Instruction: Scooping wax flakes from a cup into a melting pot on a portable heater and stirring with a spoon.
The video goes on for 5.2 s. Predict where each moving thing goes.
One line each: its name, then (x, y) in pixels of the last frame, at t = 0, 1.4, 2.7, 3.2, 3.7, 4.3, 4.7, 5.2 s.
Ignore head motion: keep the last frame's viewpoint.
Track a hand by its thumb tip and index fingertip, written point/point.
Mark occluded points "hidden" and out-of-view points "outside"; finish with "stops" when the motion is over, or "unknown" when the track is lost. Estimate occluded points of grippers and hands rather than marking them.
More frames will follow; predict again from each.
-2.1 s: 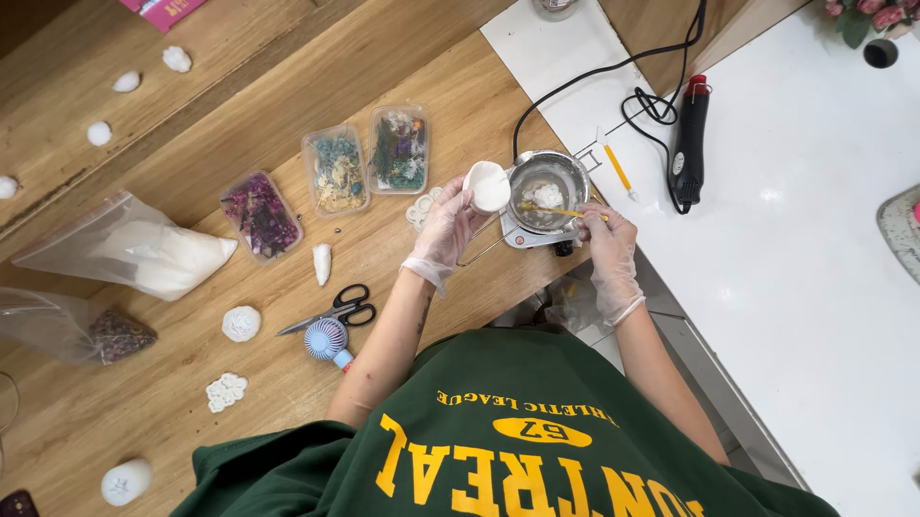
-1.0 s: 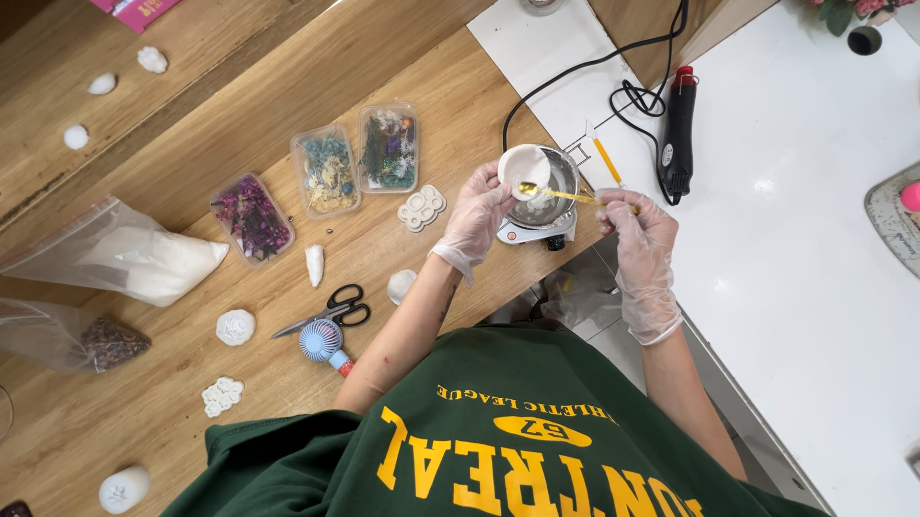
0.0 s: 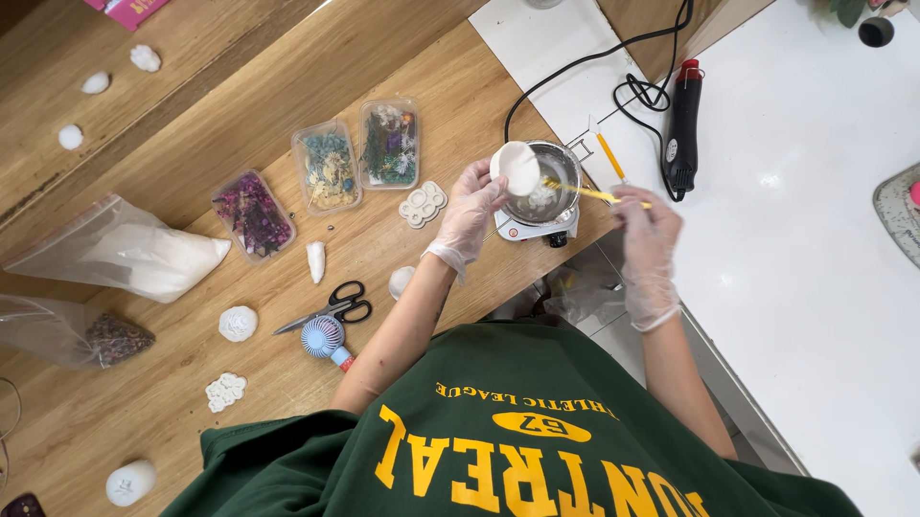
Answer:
small white cup: (515, 168) (516, 170) (486, 188) (511, 184) (513, 188) (515, 191) (490, 191) (511, 185)
long gold spoon: (589, 192) (578, 193) (571, 181) (574, 180) (573, 177) (580, 169) (563, 180) (568, 176)
left hand: (504, 176)/(501, 162) (499, 176)/(505, 162) (463, 178)/(476, 174) (491, 167)/(502, 161) (493, 164)/(514, 163) (495, 178)/(515, 165) (469, 178)/(481, 176) (494, 163)/(506, 170)
right hand: (624, 200)/(613, 192) (625, 204)/(614, 198) (593, 183)/(584, 179) (613, 186)/(601, 178) (612, 180)/(602, 174) (623, 175)/(610, 165) (591, 178)/(582, 175) (604, 178)/(593, 172)

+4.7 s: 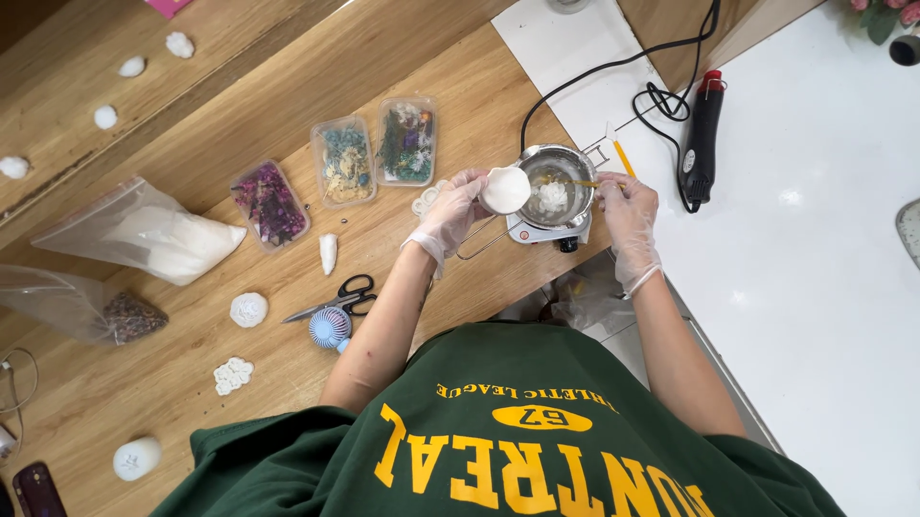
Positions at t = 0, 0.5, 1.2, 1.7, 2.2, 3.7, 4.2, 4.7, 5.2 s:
small white cup: (505, 190) (526, 184) (521, 192) (523, 191) (519, 196) (533, 178) (538, 169) (539, 162) (520, 169)
long gold spoon: (578, 182) (584, 177) (582, 178) (585, 183) (591, 179) (606, 180) (603, 172) (605, 183) (611, 177)
left hand: (484, 175)/(496, 175) (509, 162)/(522, 169) (514, 151)/(515, 183) (520, 152)/(521, 181) (518, 166)/(519, 175) (524, 154)/(531, 159) (532, 150)/(532, 141) (522, 151)/(527, 130) (499, 177)/(507, 155)
right hand: (607, 181)/(597, 178) (620, 181)/(610, 175) (617, 185)/(604, 176) (626, 188)/(612, 181) (617, 175)/(609, 173) (646, 180)/(633, 175) (646, 180)/(633, 172) (653, 185)/(638, 181) (636, 181)/(626, 174)

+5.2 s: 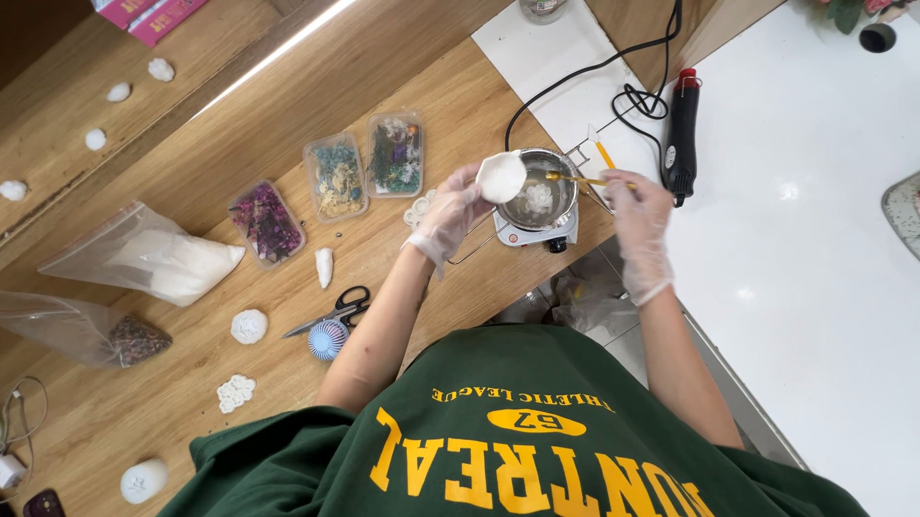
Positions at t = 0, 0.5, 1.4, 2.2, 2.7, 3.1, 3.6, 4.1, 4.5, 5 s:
small white cup: (502, 177) (490, 186) (518, 174) (500, 176) (476, 182) (490, 174) (500, 176) (503, 171) (504, 173) (476, 187)
long gold spoon: (588, 180) (579, 171) (553, 183) (596, 164) (554, 181) (551, 177) (555, 181) (549, 180) (554, 177) (563, 183)
left hand: (481, 185)/(488, 163) (469, 195)/(478, 176) (502, 193)/(512, 167) (482, 191)/(488, 169) (471, 209)/(473, 170) (462, 161)/(492, 158) (478, 168)/(489, 171) (484, 167)/(494, 164) (483, 167)/(495, 169) (455, 177)/(470, 180)
right hand: (612, 182)/(603, 175) (614, 175)/(605, 169) (586, 184)/(575, 179) (625, 172)/(616, 165) (585, 179)/(573, 176) (586, 180)/(576, 174) (591, 183)/(581, 177) (585, 186)/(575, 178) (587, 180)/(578, 174) (587, 185)/(579, 181)

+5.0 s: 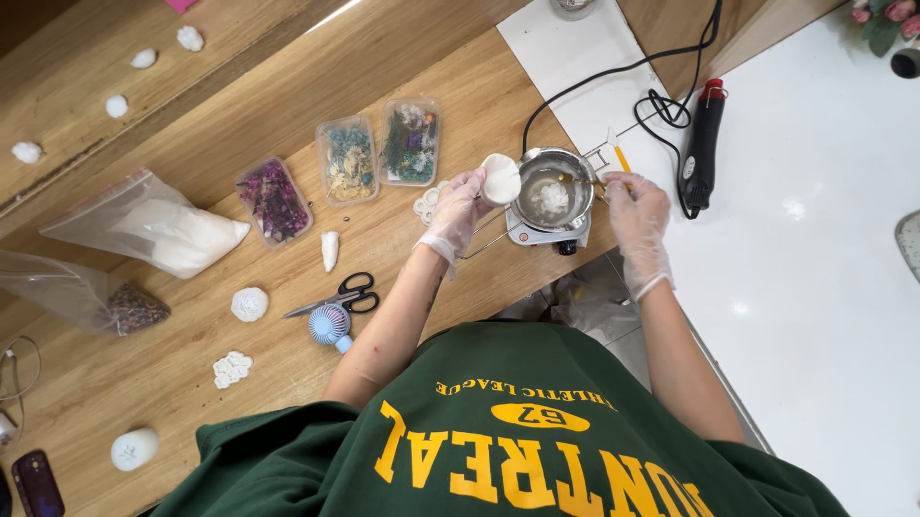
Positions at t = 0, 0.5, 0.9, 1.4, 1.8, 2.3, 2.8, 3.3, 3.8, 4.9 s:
small white cup: (499, 180) (515, 185) (528, 186) (524, 192) (526, 197) (525, 194) (550, 175) (546, 155) (544, 156) (522, 168)
left hand: (479, 168)/(493, 171) (492, 171)/(515, 176) (505, 154)/(534, 170) (518, 144)/(526, 186) (528, 146)/(529, 186) (529, 144)/(522, 188) (530, 156)/(553, 164) (523, 154)/(537, 144) (530, 159)/(535, 146) (495, 158)/(516, 159)
right hand: (614, 185)/(606, 181) (634, 181)/(623, 173) (617, 180)/(606, 174) (617, 179)/(604, 169) (629, 181)/(616, 172) (628, 184)/(616, 176) (629, 187)/(619, 179) (631, 184)/(621, 177) (636, 192)/(627, 181) (624, 191)/(613, 184)

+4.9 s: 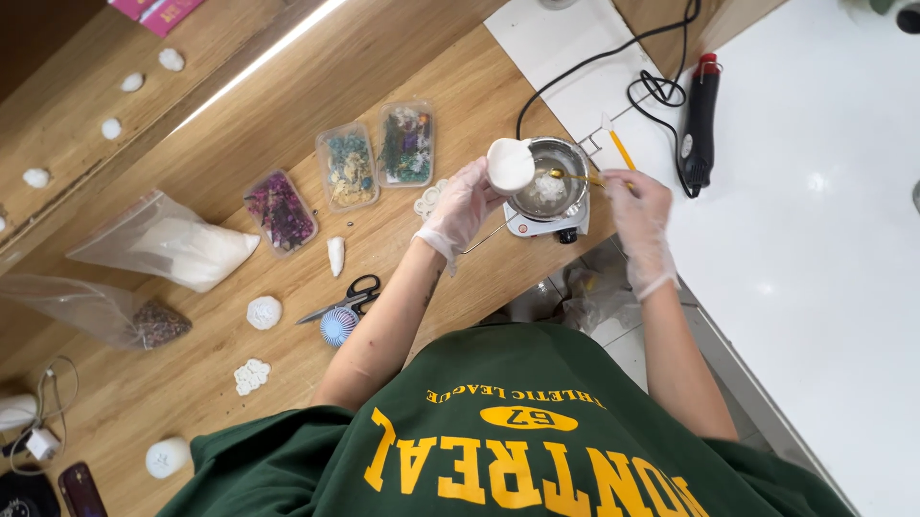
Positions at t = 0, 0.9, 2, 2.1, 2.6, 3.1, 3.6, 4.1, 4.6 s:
small white cup: (509, 165) (537, 180) (486, 181) (501, 181) (528, 175) (514, 160) (520, 152) stops
long gold spoon: (589, 180) (579, 184) (588, 167) (578, 166) (571, 171) (565, 173) (566, 172) (575, 176) (575, 179)
left hand: (480, 156)/(503, 156) (512, 171)/(536, 171) (461, 171)/(487, 169) (476, 169)/(502, 170) (502, 160)/(532, 163) (476, 139)/(515, 141) (482, 136)/(519, 133) (485, 138)/(511, 130) (487, 137)/(511, 132)
right hand: (612, 182)/(601, 175) (617, 182)/(604, 178) (632, 166)/(618, 163) (627, 165)/(613, 160) (610, 161)/(599, 159) (604, 168)/(592, 164) (607, 167)/(595, 167) (617, 173)/(604, 170) (617, 177)/(607, 174)

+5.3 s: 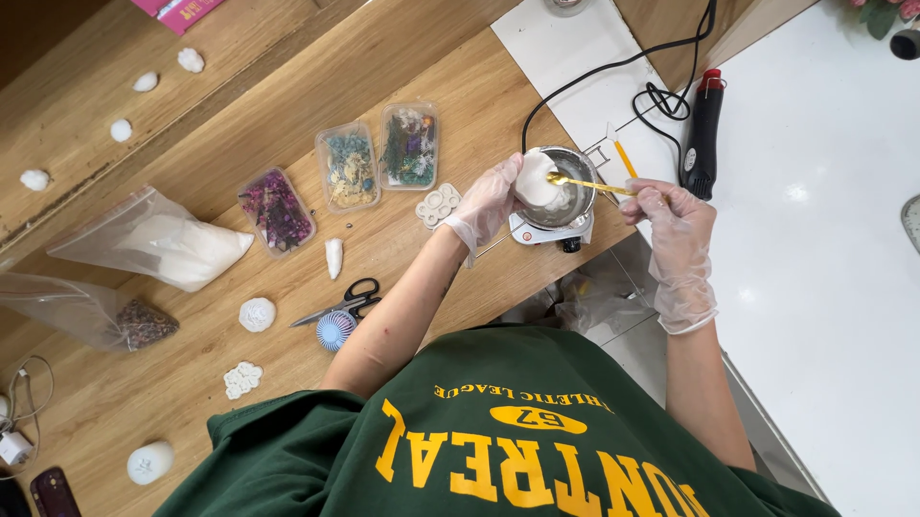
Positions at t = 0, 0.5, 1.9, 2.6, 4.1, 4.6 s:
small white cup: (536, 177) (527, 179) (523, 190) (525, 182) (527, 197) (528, 201)
long gold spoon: (599, 187) (620, 175) (584, 184) (585, 191) (595, 179) (582, 179)
left hand: (518, 152)/(540, 162) (506, 151)/(533, 159) (508, 164)/(531, 172) (512, 159)/(529, 163) (515, 162)/(533, 178) (518, 166)/(539, 180)
right hand: (646, 189)/(632, 185) (672, 184)/(659, 180) (624, 177)/(613, 175) (629, 191)/(617, 189) (636, 178)/(625, 174) (627, 176)/(615, 173)

